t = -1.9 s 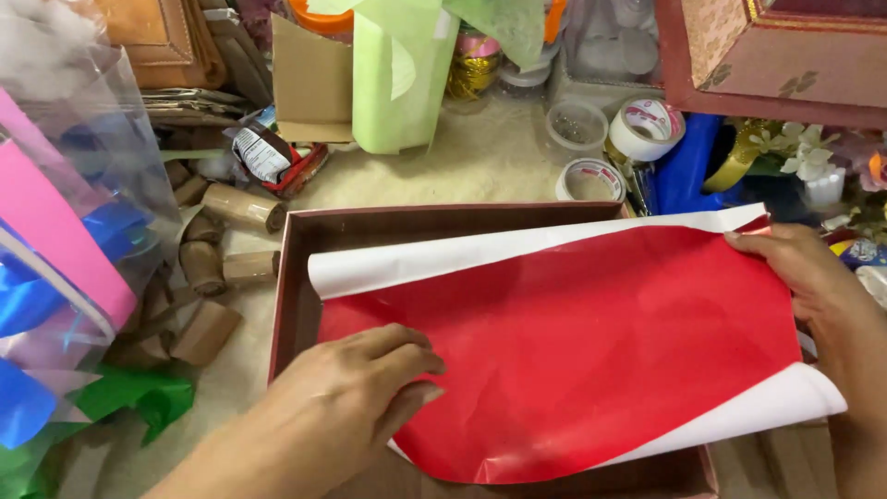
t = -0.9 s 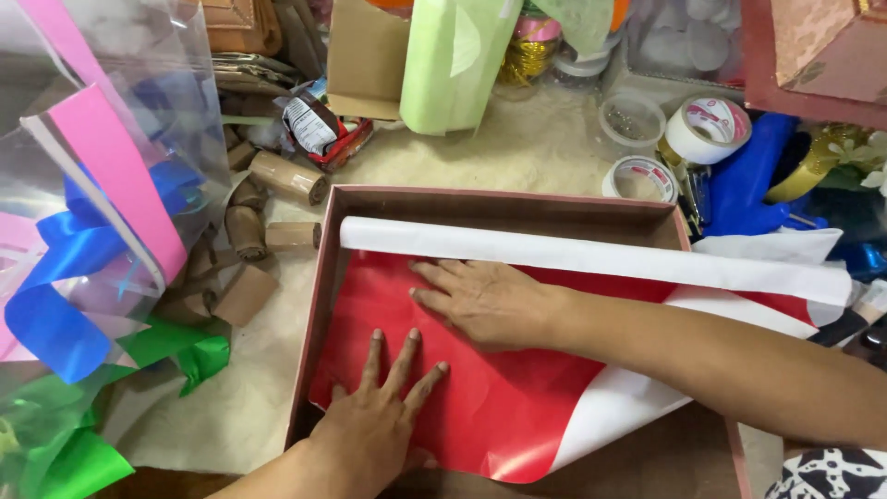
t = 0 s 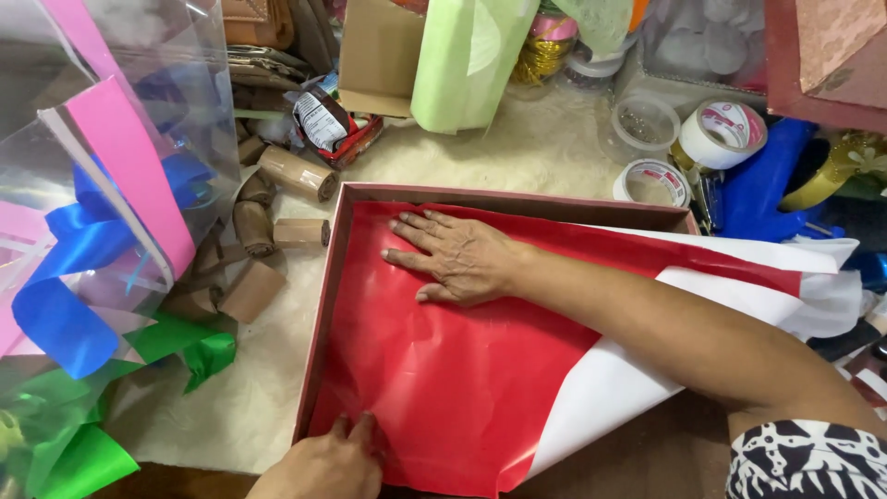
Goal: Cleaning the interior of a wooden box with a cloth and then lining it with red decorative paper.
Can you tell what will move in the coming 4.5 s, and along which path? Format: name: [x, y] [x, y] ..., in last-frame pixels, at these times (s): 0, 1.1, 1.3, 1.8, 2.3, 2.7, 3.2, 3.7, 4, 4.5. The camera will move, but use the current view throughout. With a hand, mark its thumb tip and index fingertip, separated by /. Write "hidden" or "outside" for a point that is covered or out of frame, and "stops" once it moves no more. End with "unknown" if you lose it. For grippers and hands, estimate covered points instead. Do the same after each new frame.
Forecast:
red decorative paper sheet with white backing: [527, 347] [522, 349] [517, 348] [565, 353] [563, 355] [566, 354] [607, 340] [565, 309] [521, 342] [522, 339]
left hand: [367, 473]/[361, 464] [378, 337]/[404, 244] [376, 350]/[409, 244] [369, 381]/[411, 247] [369, 378]/[411, 247] [366, 368]/[405, 255] [395, 270]/[353, 156] [304, 160]/[311, 171] [286, 216]/[244, 186] [427, 355]/[464, 239]
right hand: [416, 298]/[384, 254] [464, 322]/[429, 271] [533, 366]/[503, 312] [633, 475]/[634, 448] [636, 460]/[640, 438] [671, 237]/[674, 190] [800, 218]/[780, 224] [721, 170]/[706, 166] [641, 215]/[646, 211] [634, 218]/[644, 212]

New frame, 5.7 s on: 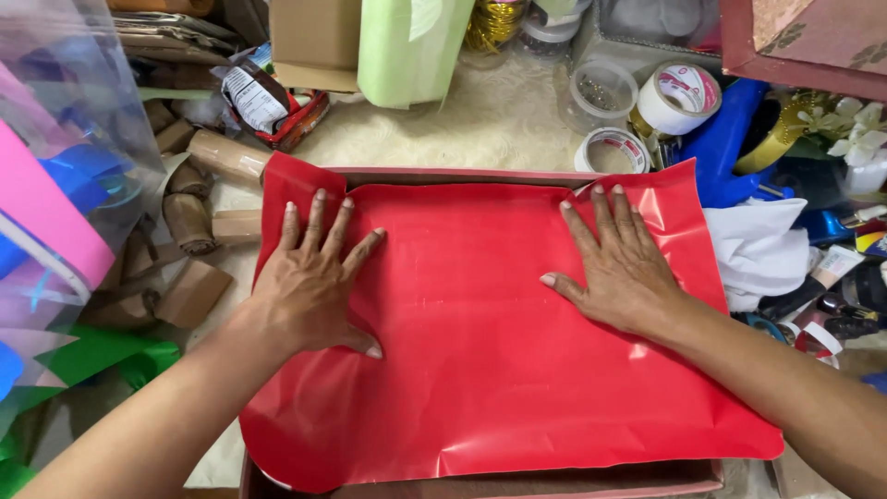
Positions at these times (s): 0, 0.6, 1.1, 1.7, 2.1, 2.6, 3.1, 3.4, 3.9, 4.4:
red decorative paper sheet with white backing: [492, 319] [487, 324] [486, 325] [493, 324] [484, 325] [484, 326] [484, 328] [484, 326] [485, 327] [470, 331]
left hand: [378, 361]/[381, 228] [393, 332]/[375, 224] [393, 329]/[377, 230] [311, 435]/[352, 287] [308, 436]/[350, 288] [392, 470]/[394, 317] [393, 486]/[401, 328] [383, 486]/[396, 327] [379, 485]/[397, 325] [376, 490]/[394, 329]
right hand: [545, 277]/[567, 202] [549, 273]/[578, 210] [552, 269]/[572, 214] [560, 272]/[586, 239] [575, 439]/[584, 438] [585, 477]/[565, 478] [496, 477]/[494, 474] [574, 472]/[602, 459] [598, 443]/[654, 434] [600, 366]/[647, 353]

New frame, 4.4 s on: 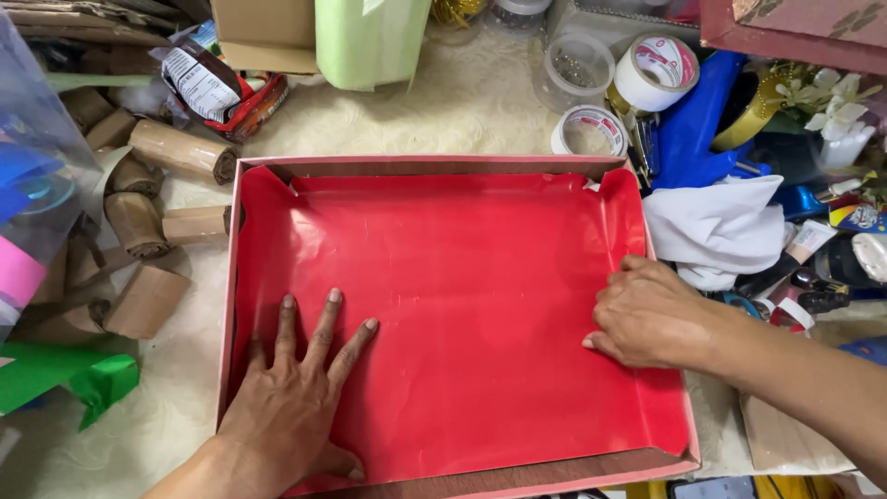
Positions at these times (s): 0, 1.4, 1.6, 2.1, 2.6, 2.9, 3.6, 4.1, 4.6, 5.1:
left hand: [362, 483]/[371, 321] [300, 239]/[302, 205] [293, 254]/[295, 210] [287, 280]/[295, 225] [299, 243]/[322, 195] [292, 238]/[301, 201] [288, 243]/[283, 202] [298, 230]/[293, 220] [275, 201]/[263, 200] [275, 205]/[263, 206]
right hand: [583, 347]/[629, 332] [588, 225]/[587, 221] [587, 224]/[586, 220] [579, 231]/[580, 228] [403, 220]/[370, 200] [456, 216]/[433, 192] [588, 215]/[592, 190] [561, 210]/[570, 208] [342, 233]/[349, 239] [328, 225]/[344, 238]

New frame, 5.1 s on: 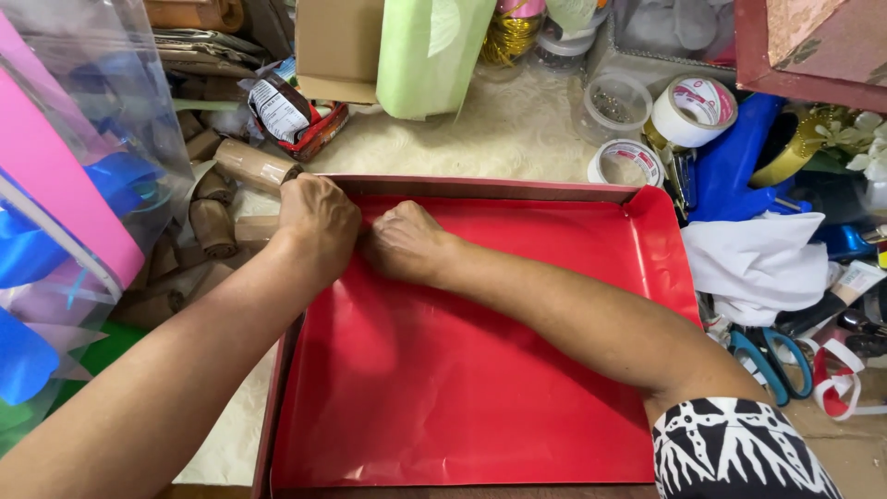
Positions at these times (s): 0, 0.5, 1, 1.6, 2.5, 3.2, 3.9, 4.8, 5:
red decorative paper sheet with white backing: [481, 344] [483, 344] [478, 344] [487, 329] [486, 333] [489, 322] stops
left hand: [332, 220]/[320, 221] [331, 207]/[326, 215] [349, 201]/[334, 205] [344, 219]/[344, 222] [338, 233]/[334, 233] [545, 465]/[600, 425] [580, 399]/[613, 361] [457, 433]/[488, 368] [420, 458]/[430, 411]
right hand: [376, 241]/[389, 254] [374, 241]/[389, 248] [358, 263]/[369, 274] [348, 435]/[307, 446] [440, 357]/[449, 349] [660, 273]/[651, 234] [682, 277]/[675, 238] [689, 356]/[683, 304] [679, 354]/[671, 315]

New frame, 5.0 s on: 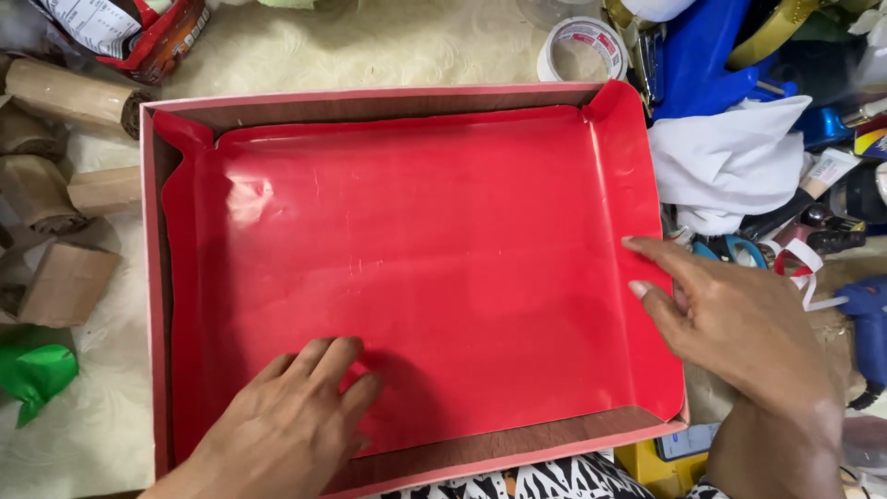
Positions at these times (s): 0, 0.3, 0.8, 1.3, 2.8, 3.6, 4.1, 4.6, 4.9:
left hand: [363, 435]/[368, 386] [320, 477]/[323, 398] [271, 493]/[273, 441] [306, 477]/[315, 409] [358, 428]/[395, 353] [357, 439]/[398, 355] [346, 450]/[382, 335] [301, 385]/[361, 320] [542, 256]/[539, 262]
right hand: [640, 289]/[632, 243] [663, 367]/[632, 342] [693, 422]/[645, 398] [690, 426]/[655, 411] [717, 382]/[689, 360] outside/[423, 450] [463, 495]/[448, 433] [571, 482]/[611, 408] [565, 482]/[597, 395]

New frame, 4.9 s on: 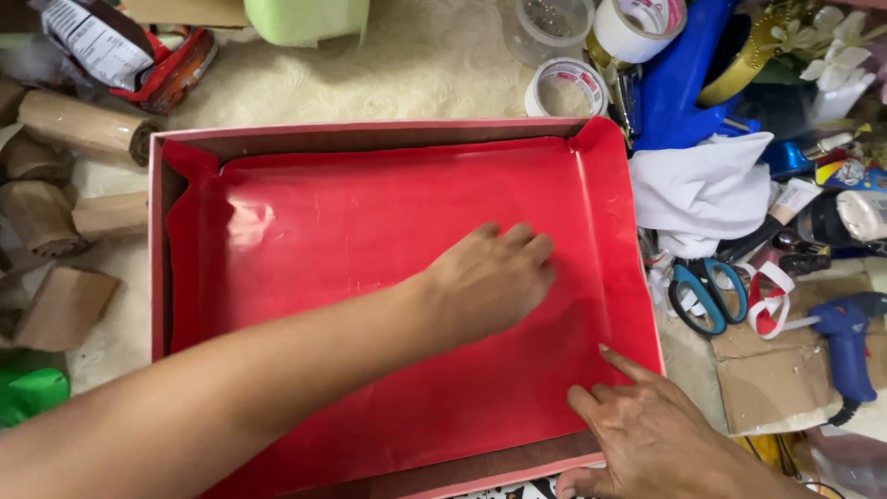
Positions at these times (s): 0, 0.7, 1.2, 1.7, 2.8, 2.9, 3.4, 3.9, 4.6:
left hand: [529, 276]/[526, 281] [582, 232]/[567, 154] [577, 234]/[568, 159] [575, 273]/[577, 223] [604, 399]/[587, 400] [591, 364]/[575, 370] [557, 199]/[555, 192] [564, 181]/[556, 172] [572, 295]/[571, 289]
right hand: [555, 497]/[584, 410] [572, 356]/[597, 341] [598, 169]/[608, 130] [601, 160]/[608, 118] [612, 155]/[601, 76] [614, 156]/[601, 78] [609, 159]/[593, 100] stops

